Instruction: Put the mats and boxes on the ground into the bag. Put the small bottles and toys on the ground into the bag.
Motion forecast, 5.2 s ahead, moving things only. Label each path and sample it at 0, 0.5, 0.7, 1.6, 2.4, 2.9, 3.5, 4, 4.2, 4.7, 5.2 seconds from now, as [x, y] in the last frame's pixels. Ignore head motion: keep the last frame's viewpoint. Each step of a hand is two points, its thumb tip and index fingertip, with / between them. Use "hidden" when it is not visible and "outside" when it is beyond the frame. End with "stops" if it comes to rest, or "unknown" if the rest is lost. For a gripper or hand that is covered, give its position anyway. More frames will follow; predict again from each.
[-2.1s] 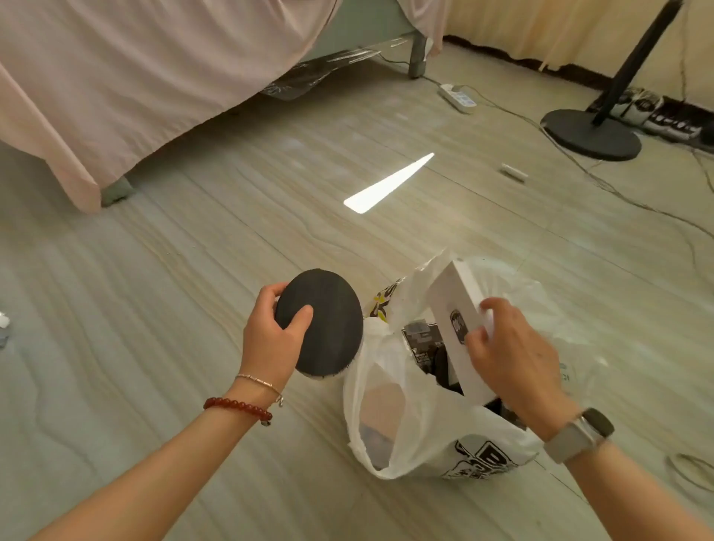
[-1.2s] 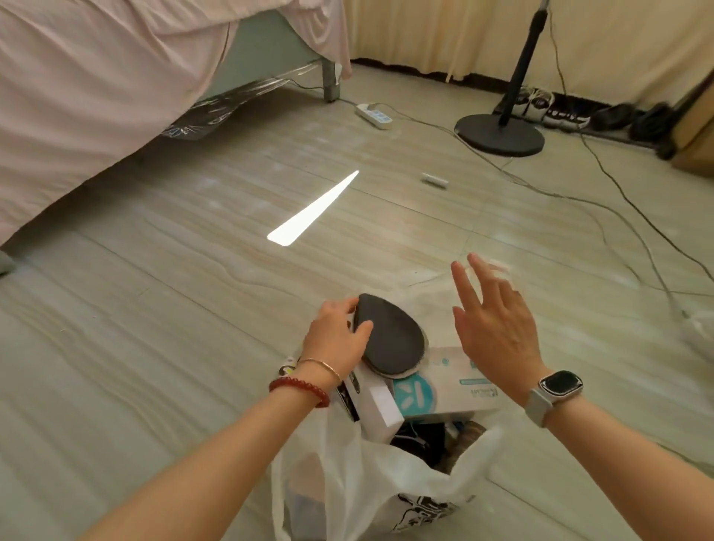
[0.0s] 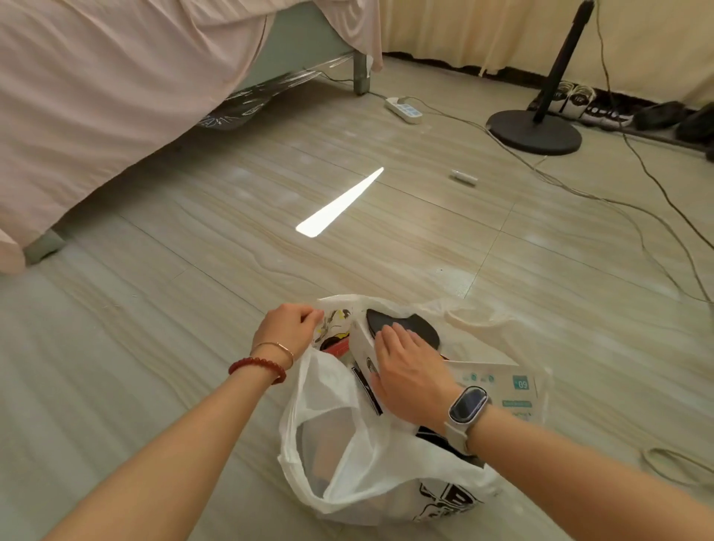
flat white box with watch picture: [366, 359] [386, 344] stops
white plastic bag with black print: [407, 418] [359, 421] [359, 421] [359, 421] [359, 421] [359, 421] [359, 421] [414, 426] [410, 417] stops
white pill bottle with dark blue label: hidden hidden outside outside outside outside [357, 371] [351, 396] stops
white pill bottle with light blue label: hidden outside outside outside outside [258, 338] [401, 393] [382, 420] [373, 418] hidden hidden
left hand: [316, 308]/[312, 334] [175, 336]/[176, 307] [4, 465]/[9, 435] outside outside [187, 361]/[173, 330] [379, 332]/[354, 303] [335, 367]/[317, 366] [306, 334]/[306, 354] [255, 322]/[261, 335] outside
right hand: [371, 365]/[378, 337] [226, 365]/[224, 355] [99, 436]/[83, 413] outside outside [277, 304]/[277, 274] [393, 359]/[405, 343] [375, 378]/[358, 331] [367, 378]/[355, 337] [295, 334]/[280, 309] outside

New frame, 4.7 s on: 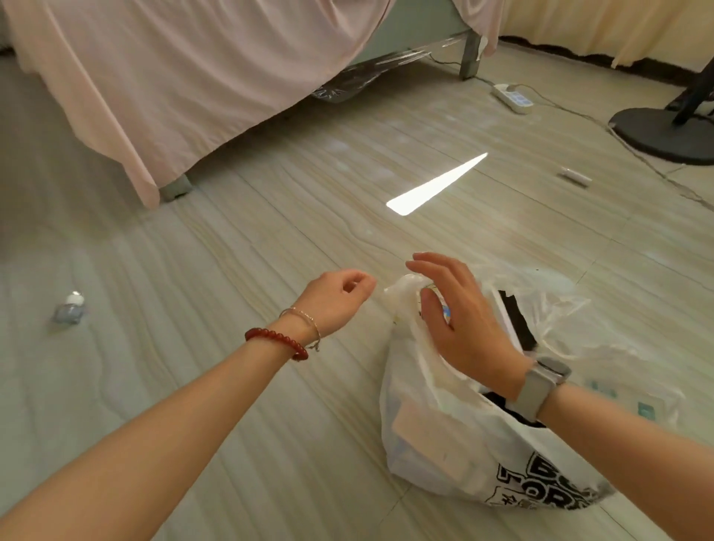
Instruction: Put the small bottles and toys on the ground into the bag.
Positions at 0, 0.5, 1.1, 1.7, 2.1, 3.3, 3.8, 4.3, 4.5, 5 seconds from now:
white plastic bag with black print: [508, 407] [508, 407] [508, 407] [508, 407] [508, 407] [508, 407] [508, 407] [507, 404] [491, 398] [495, 400]
small yellow toy: outside outside outside outside [2, 458] [354, 247] [472, 307] [486, 409] stops
small clear bottle with white cap: [70, 309] [70, 309] [70, 309] [70, 309] [61, 320] [435, 232] [542, 316] [518, 433] hidden hidden
left hand: [373, 274]/[372, 289] [20, 516]/[10, 497] outside [28, 464]/outside [29, 463]/outside [373, 252]/[350, 216] [493, 315]/[479, 294] [485, 434]/[458, 366] [439, 436]/[450, 366] [442, 361]/[421, 368]
right hand: [421, 288]/[403, 265] [150, 457]/[128, 438] [97, 480]/[81, 462] [44, 340]/[42, 319] [57, 339]/[62, 329] [433, 241]/[425, 222] [540, 312]/[529, 299] [526, 402]/[513, 395] [523, 460]/[508, 421] [570, 409]/[567, 410]

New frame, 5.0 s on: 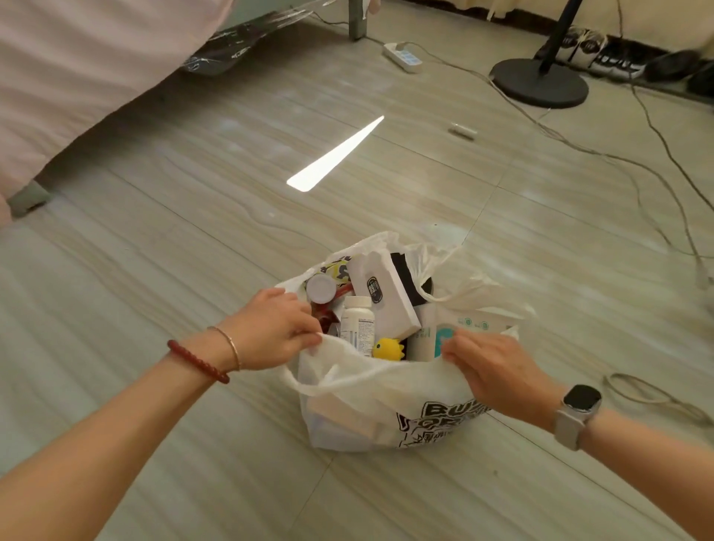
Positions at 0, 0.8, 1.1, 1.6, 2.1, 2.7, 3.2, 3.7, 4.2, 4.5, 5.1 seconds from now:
slim white spray tube: [463, 132] [463, 132] [463, 132] [463, 132] [463, 132] [463, 132] [462, 130] [471, 116] outside outside [425, 162]

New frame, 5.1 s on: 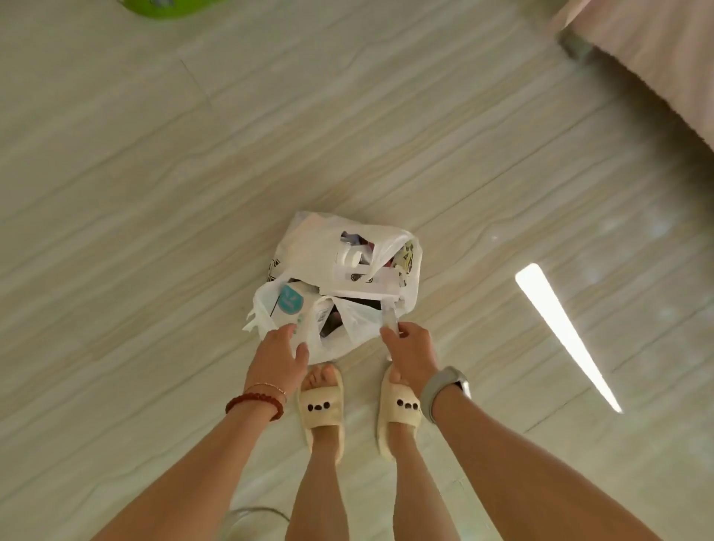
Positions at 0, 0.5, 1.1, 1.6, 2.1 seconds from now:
white plastic bag with black print: [337, 284] [337, 288] [311, 274] [303, 287] [293, 296]
left hand: [301, 342]/[294, 322] [340, 334]/[335, 325] [295, 344]/[294, 358] [279, 343]/[277, 363] [226, 308]/[219, 315]
right hand: [384, 331]/[386, 346] [373, 293]/[369, 268] [338, 282]/[322, 256] [336, 272]/[341, 264] [355, 254]/[353, 272]

